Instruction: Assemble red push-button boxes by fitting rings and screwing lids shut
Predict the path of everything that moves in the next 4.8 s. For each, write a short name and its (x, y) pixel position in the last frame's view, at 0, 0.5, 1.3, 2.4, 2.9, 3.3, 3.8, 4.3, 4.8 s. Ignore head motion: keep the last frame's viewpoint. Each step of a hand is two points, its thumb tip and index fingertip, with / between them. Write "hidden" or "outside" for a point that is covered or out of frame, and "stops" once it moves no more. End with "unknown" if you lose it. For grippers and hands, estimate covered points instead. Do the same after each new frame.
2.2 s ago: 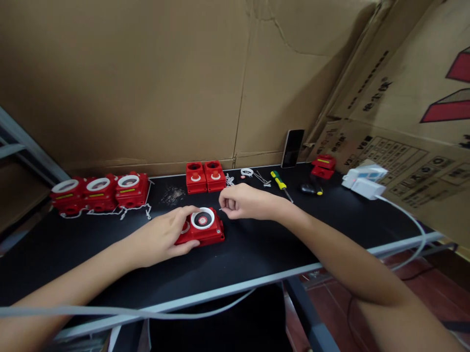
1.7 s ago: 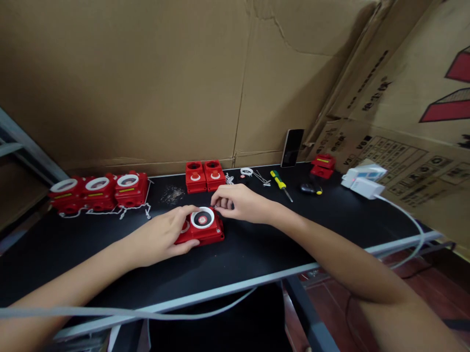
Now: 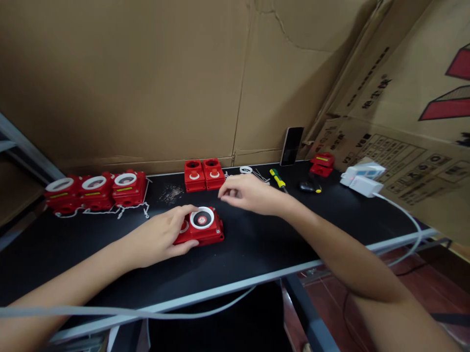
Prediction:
green and yellow screwdriver: (279, 181) (278, 181) (244, 160) (229, 184) (226, 182) (222, 182) stops
right hand: (222, 198)/(220, 200) (268, 184)/(279, 184) (231, 166)/(240, 164) (216, 185)/(221, 184) (214, 190)/(215, 191) (217, 194)/(210, 190) (208, 206)/(219, 185) (215, 195)/(211, 187) (206, 204)/(210, 183)

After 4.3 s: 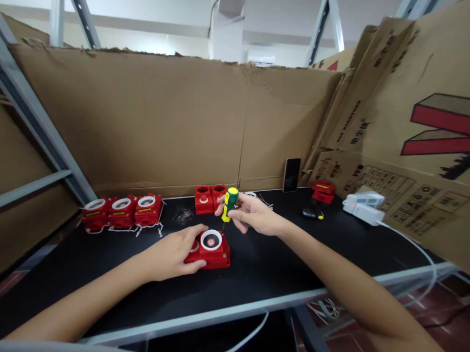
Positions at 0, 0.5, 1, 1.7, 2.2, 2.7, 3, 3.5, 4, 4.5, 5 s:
right hand: (223, 217)/(220, 209) (215, 224)/(219, 206) (216, 230)/(220, 208) (224, 226)/(221, 214) (222, 226)/(222, 212) (229, 219)/(220, 213) (221, 226)/(220, 208) (222, 225)/(224, 207) (221, 224)/(220, 211) (218, 227)/(222, 209) (228, 218)/(219, 213)

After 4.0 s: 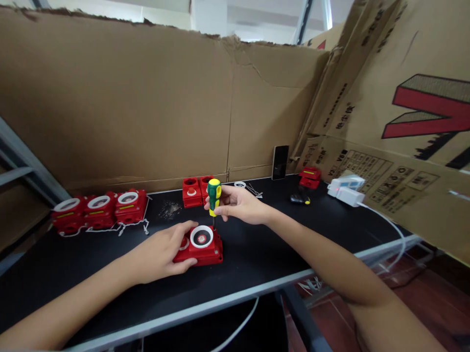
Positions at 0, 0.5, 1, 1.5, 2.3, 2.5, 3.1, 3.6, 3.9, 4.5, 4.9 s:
right hand: (209, 217)/(208, 204) (205, 221)/(210, 201) (215, 210)/(207, 207) (210, 218)/(213, 201) (212, 216)/(208, 207) (208, 222)/(210, 204) (212, 216)/(209, 207) (204, 223)/(208, 203) (215, 215)/(209, 210) (204, 225)/(210, 204) (200, 226)/(215, 204)

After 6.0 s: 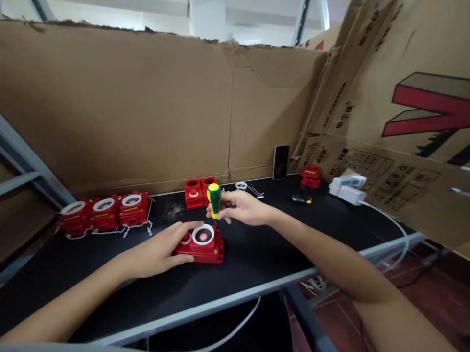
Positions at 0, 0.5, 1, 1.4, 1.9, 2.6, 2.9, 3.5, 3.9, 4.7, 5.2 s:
red push-button box with white ring: (200, 244) (202, 243) (203, 244) (204, 244) (202, 240) (197, 248) (200, 263) (203, 252) stops
green and yellow screwdriver: (214, 204) (212, 199) (212, 200) (250, 176) (230, 215) (234, 217) (235, 217) (241, 188) (256, 204) (252, 205) (233, 208)
left hand: (192, 256)/(201, 228) (197, 255)/(198, 220) (200, 258)/(200, 225) (200, 258)/(198, 225) (191, 240)/(187, 216) (178, 232)/(186, 219) (177, 244)/(192, 224) (194, 259)/(210, 242) stops
right hand: (214, 220)/(211, 215) (208, 213)/(209, 209) (203, 217)/(210, 210) (233, 173)/(238, 185) (213, 219)/(230, 236) (215, 224)/(220, 238) (218, 229)/(233, 247) (228, 193)/(236, 205) (258, 212)/(258, 211) (256, 212)/(256, 209) (234, 215)/(229, 212)

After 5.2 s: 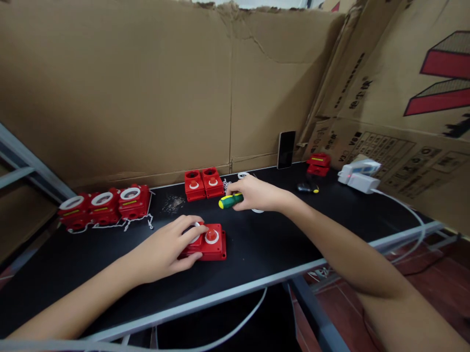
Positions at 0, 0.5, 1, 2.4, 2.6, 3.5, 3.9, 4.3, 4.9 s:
green and yellow screwdriver: (235, 199) (227, 212) (227, 213) (235, 183) (233, 188) (230, 194) (223, 196) (218, 193) (215, 195)
right hand: (236, 206)/(230, 204) (222, 221)/(219, 222) (223, 221)/(212, 219) (221, 181)/(233, 190) (218, 184)/(226, 190) (214, 204)/(220, 203) (215, 207)/(216, 199) (216, 201)/(204, 197) (209, 207)/(211, 197)

